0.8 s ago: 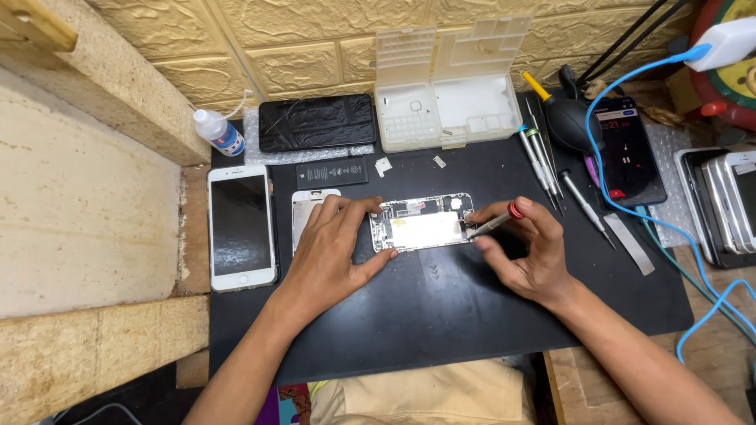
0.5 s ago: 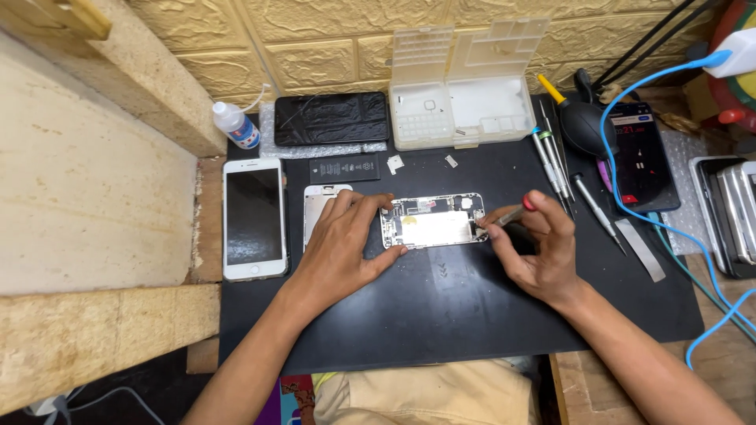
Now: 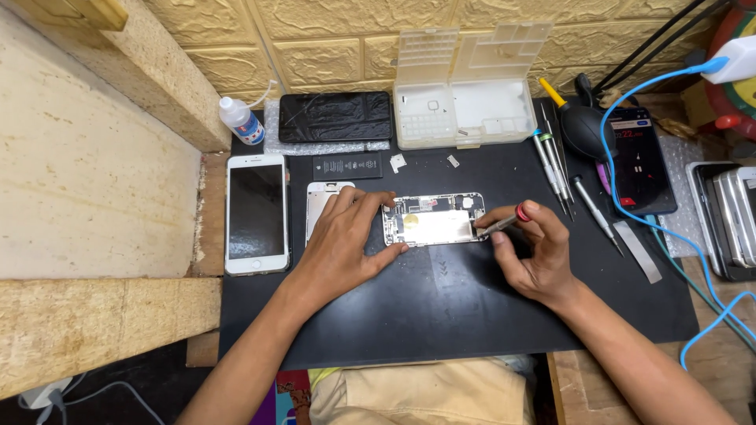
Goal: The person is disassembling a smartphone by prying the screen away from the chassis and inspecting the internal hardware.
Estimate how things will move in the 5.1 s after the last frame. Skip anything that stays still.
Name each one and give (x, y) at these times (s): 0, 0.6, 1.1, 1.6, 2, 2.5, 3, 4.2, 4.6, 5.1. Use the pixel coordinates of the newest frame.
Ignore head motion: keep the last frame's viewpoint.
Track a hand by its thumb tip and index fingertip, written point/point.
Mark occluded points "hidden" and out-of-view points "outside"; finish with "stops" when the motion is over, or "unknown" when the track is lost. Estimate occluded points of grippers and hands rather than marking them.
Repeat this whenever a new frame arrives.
red-capped precision screwdriver: (502, 223) (508, 219) (558, 183) (533, 200) (551, 204) (519, 220) (503, 220) (519, 210) (559, 183) (516, 216)
right hand: (493, 234)/(525, 196) (487, 232)/(534, 191) (535, 192)/(592, 167) (523, 205)/(553, 183) (528, 208)/(589, 179) (501, 226)/(544, 198) (501, 228)/(527, 193) (498, 224)/(548, 178) (532, 194)/(591, 161) (497, 227)/(547, 186)

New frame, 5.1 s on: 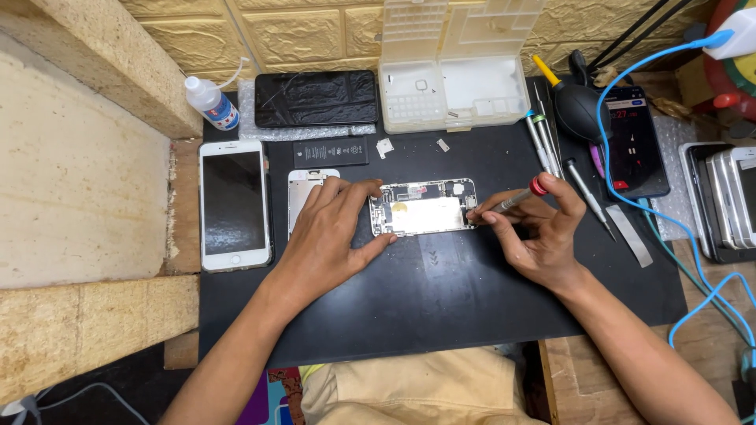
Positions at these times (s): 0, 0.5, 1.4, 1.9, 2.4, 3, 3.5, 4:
red-capped precision screwdriver: (509, 203) (518, 198) (549, 171) (548, 163) (548, 178) (565, 170) (570, 163) (513, 199)
right hand: (488, 215)/(541, 171) (495, 209)/(556, 164) (527, 180)/(584, 144) (522, 171)/(587, 134) (529, 182)/(579, 153) (548, 173)/(603, 144) (554, 168)/(607, 135) (493, 203)/(544, 176)

